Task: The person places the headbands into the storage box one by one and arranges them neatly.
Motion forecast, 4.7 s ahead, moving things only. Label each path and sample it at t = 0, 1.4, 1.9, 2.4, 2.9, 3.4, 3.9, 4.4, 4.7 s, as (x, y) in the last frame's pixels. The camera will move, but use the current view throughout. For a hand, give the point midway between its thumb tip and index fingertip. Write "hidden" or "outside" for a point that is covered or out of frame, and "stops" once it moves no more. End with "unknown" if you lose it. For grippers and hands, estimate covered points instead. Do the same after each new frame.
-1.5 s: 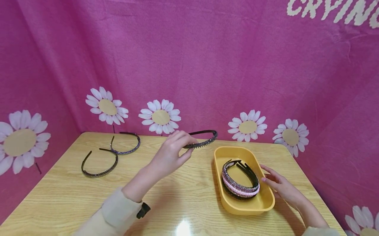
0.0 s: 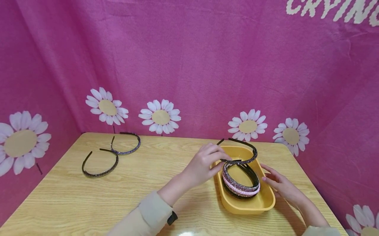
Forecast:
dark rhinestone headband: (240, 161) (245, 182) stops
left hand: (228, 159) (234, 173) (234, 174) (236, 175) (235, 177) (236, 177) (232, 174) (233, 173) (237, 176)

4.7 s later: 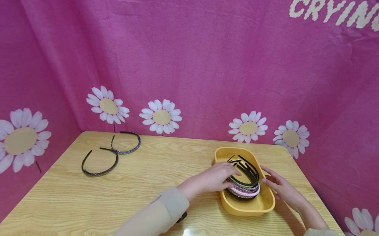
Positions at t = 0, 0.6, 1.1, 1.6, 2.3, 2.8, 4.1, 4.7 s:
dark rhinestone headband: (245, 184) (246, 186) (246, 185) (246, 187) (247, 184) (251, 181) (249, 193) (248, 190)
purple glitter headband: (242, 189) (242, 189) (245, 189) (244, 190) (245, 188) (249, 187) (247, 196) (246, 194)
left hand: (238, 178) (238, 180) (238, 181) (239, 182) (238, 178) (239, 178) (241, 187) (242, 186)

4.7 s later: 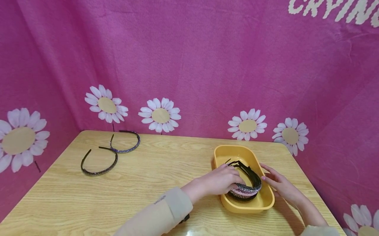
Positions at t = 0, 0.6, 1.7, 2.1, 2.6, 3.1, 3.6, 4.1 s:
left hand: (241, 184) (237, 175) (191, 151) (163, 150) (137, 155) (120, 162) (115, 167) (115, 168)

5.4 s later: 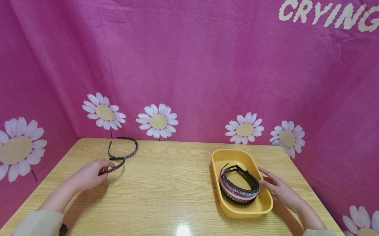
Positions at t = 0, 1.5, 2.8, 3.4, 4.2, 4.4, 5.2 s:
black rhinestone headband: (111, 169) (132, 154) (169, 144) (196, 153) (226, 158) (233, 160) (246, 172)
left hand: (118, 168) (135, 153) (166, 144) (191, 150) (218, 156) (224, 158) (238, 168)

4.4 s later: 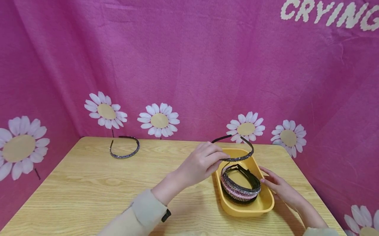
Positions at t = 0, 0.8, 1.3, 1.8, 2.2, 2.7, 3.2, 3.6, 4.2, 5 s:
black rhinestone headband: (235, 159) (248, 171) (248, 179) (247, 182) (248, 183) stops
left hand: (226, 157) (239, 167) (242, 174) (243, 177) (243, 180) (244, 182) (243, 181) (243, 182) (242, 180) (240, 179)

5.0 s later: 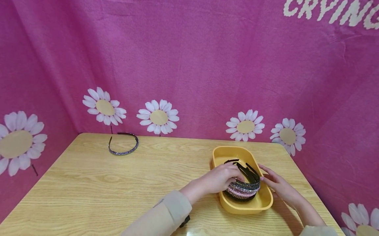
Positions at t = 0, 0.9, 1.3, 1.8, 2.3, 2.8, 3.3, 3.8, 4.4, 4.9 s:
left hand: (240, 177) (240, 176) (238, 173) (224, 162) (193, 152) (161, 143) (139, 142) (134, 147) (133, 150) (137, 150)
right hand: (259, 169) (259, 169) (259, 169) (259, 169) (262, 170) (262, 175) stops

